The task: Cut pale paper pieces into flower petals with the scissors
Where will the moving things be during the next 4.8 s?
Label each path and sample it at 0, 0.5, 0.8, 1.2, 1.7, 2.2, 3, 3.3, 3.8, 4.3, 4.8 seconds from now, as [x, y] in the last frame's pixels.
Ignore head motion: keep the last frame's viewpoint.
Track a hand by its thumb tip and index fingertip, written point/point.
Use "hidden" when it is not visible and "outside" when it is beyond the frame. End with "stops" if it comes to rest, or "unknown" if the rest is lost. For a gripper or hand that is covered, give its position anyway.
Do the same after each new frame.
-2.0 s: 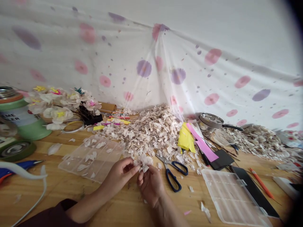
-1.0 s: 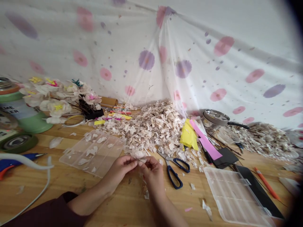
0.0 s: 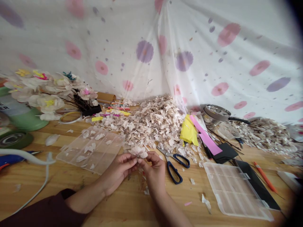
pale paper flower: [139, 152] [141, 152] [141, 153] [139, 152] [139, 153] [134, 146] [138, 150] [138, 152] stops
left hand: [140, 160]/[139, 159] [140, 162]/[139, 159] [141, 162]/[139, 160] [140, 161]/[139, 160] [141, 163]/[139, 162] [135, 152]/[134, 151] [133, 156]/[136, 152] [134, 158]/[138, 154] [137, 158]/[139, 158] [135, 159]/[138, 160] [135, 160]/[139, 162]
right hand: [138, 157]/[140, 159] [143, 157]/[141, 160] [146, 159]/[140, 161] [144, 158]/[138, 160] [145, 158]/[139, 159] [140, 158]/[138, 166] [144, 158]/[142, 160] [140, 158]/[140, 163] [138, 158]/[140, 164] [136, 160]/[137, 164] [138, 160]/[137, 163]

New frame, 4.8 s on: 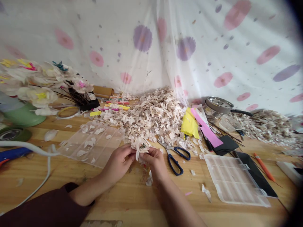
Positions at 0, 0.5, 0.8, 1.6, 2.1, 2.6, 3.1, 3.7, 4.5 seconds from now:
pale paper flower: [140, 146] [140, 147] [138, 153] [144, 146] [138, 151] [137, 156] [139, 161] stops
left hand: [136, 154]/[140, 155] [137, 156]/[139, 155] [138, 156]/[141, 155] [138, 152]/[141, 149] [136, 147]/[136, 141] [136, 147]/[136, 148] [139, 156]/[140, 154] [140, 157]/[141, 152] [136, 160]/[141, 158]
right hand: [138, 153]/[138, 156] [137, 152]/[139, 160] [142, 160]/[140, 161] [143, 153]/[144, 154] [145, 157]/[143, 162] [146, 153]/[143, 155] [146, 143]/[146, 157] [141, 150]/[146, 159] [141, 150]/[148, 159]

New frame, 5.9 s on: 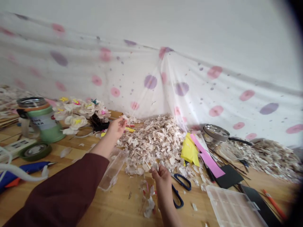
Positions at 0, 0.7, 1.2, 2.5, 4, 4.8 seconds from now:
pale paper flower: [124, 119] [105, 116] [105, 116] [105, 116] hidden hidden
pale paper petal: [154, 167] [153, 169] [148, 169] [125, 182] [132, 212] [112, 203]
left hand: [120, 114]/[122, 115] [135, 149]/[132, 134] [134, 157]/[134, 146] [127, 181]/[124, 175] [133, 208]/[131, 209] [110, 199]/[112, 185]
right hand: [153, 167]/[152, 172] [151, 168]/[150, 173] [146, 170]/[147, 165] [168, 181]/[168, 175] [169, 194]/[167, 190] [180, 197]/[178, 182]

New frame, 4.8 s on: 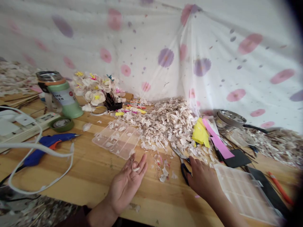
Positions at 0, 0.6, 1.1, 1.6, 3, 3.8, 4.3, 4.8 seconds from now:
blue-handled scissors: [183, 162] [191, 175] [162, 189] [159, 195] [171, 186] [176, 189] [168, 200] [164, 208]
pale paper petal: [136, 169] [139, 167] [147, 167] [147, 172] [155, 191] [158, 185] [150, 174] [151, 172]
left hand: [134, 166]/[134, 156] [135, 165]/[136, 157] [149, 168]/[142, 160] [149, 172]/[142, 161] [158, 192]/[157, 167] [160, 186]/[153, 160] [154, 173]/[145, 153] [155, 173]/[146, 153]
right hand: [191, 171]/[189, 159] [196, 181]/[197, 166] [153, 208]/[160, 183] [150, 218]/[155, 187] [155, 188]/[161, 176] [164, 185]/[166, 181] [165, 209]/[159, 193] outside/[154, 204]

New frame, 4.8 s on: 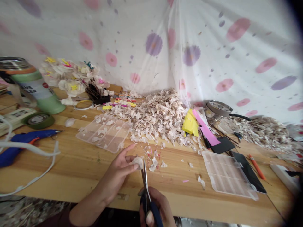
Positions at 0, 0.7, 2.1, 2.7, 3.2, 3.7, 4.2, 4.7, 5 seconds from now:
blue-handled scissors: [147, 194] [147, 193] [182, 178] [182, 180] [180, 175] stops
left hand: [141, 163]/[135, 145] [141, 161]/[136, 144] [108, 131]/[108, 130] [153, 183]/[163, 174] [140, 151]/[137, 137] [141, 151]/[139, 141] [133, 147]/[134, 144] [149, 159]/[151, 145] [149, 150]/[153, 142]
right hand: [149, 219]/[142, 191] [145, 211]/[138, 193] [174, 171]/[176, 168] [174, 175]/[175, 169] [172, 172]/[173, 165] [172, 172]/[171, 168] stops

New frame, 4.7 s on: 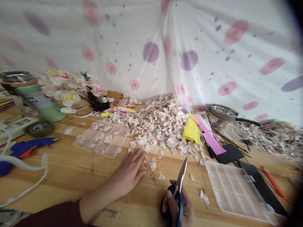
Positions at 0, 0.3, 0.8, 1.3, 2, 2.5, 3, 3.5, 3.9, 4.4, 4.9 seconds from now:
blue-handled scissors: [177, 192] [178, 192] [166, 171] [166, 163] [170, 166] stops
left hand: [145, 171]/[148, 155] [143, 161]/[148, 151] [139, 170]/[138, 153] [137, 176]/[135, 155] [134, 176]/[133, 156] [133, 181]/[132, 159] [138, 190]/[143, 175] [138, 197]/[148, 185] [139, 194]/[146, 184] [135, 180]/[134, 156] [136, 176]/[134, 154]
right hand: [168, 187]/[168, 183] [169, 188]/[169, 183] [162, 177]/[167, 166] [163, 172]/[158, 173] [154, 180]/[149, 181] [153, 181]/[150, 182] [155, 180]/[148, 184] [155, 179]/[149, 185] [156, 179]/[149, 185] [155, 178]/[150, 186] [155, 179]/[150, 187]

